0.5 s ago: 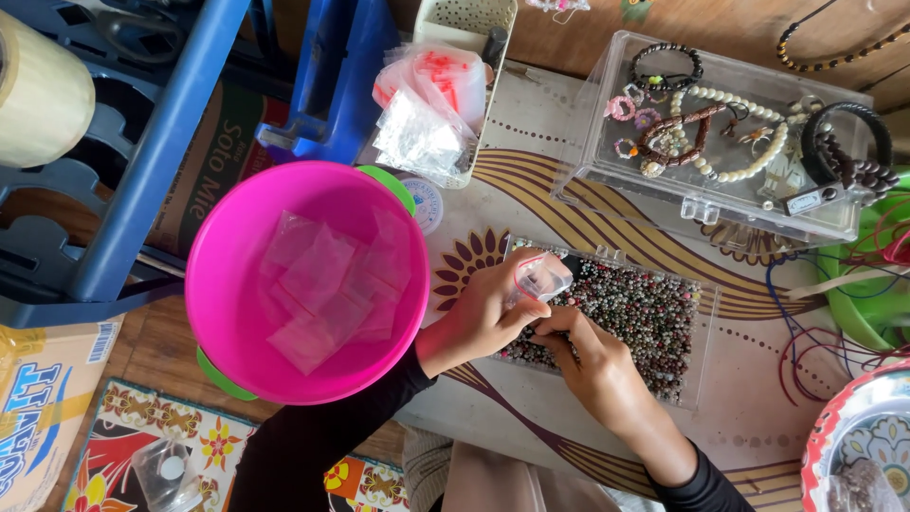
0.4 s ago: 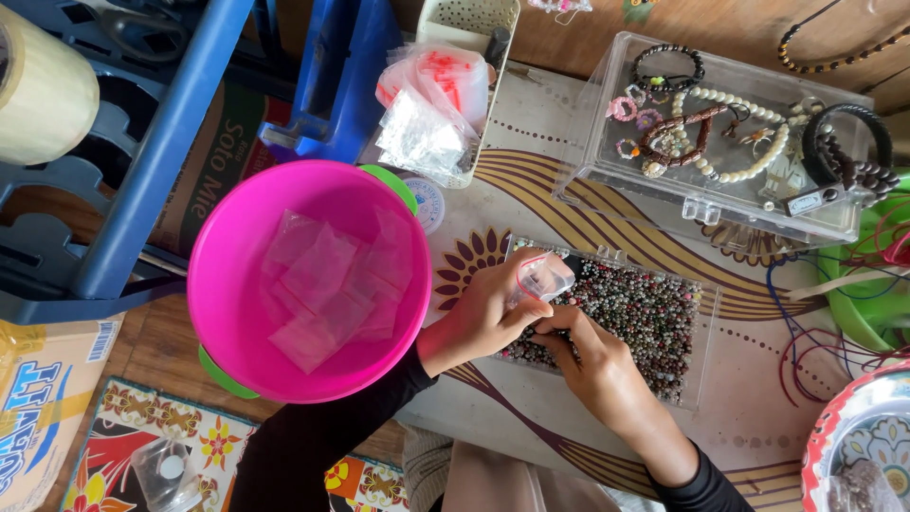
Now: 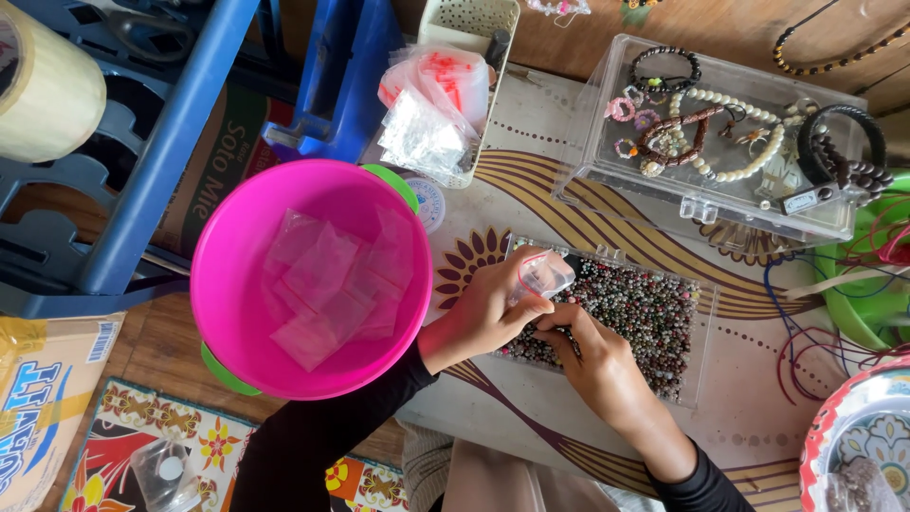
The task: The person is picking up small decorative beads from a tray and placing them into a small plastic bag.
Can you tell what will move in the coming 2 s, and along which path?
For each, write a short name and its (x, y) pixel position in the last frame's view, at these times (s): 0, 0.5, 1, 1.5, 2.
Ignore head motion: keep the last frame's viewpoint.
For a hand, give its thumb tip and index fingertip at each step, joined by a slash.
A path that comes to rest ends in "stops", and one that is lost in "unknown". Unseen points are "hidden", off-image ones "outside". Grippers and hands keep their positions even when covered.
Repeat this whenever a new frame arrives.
small dark decorative bead: hidden (553, 316) (625, 318) (571, 299) hidden
left hand: (558, 304)/(555, 263) (557, 306)/(557, 264) (568, 322)/(567, 263) (547, 292)/(557, 287) (550, 285)/(549, 283)
right hand: (547, 339)/(548, 323) (566, 330)/(566, 322) (643, 331)/(685, 329) (580, 317)/(595, 305) (556, 332)/(558, 322)

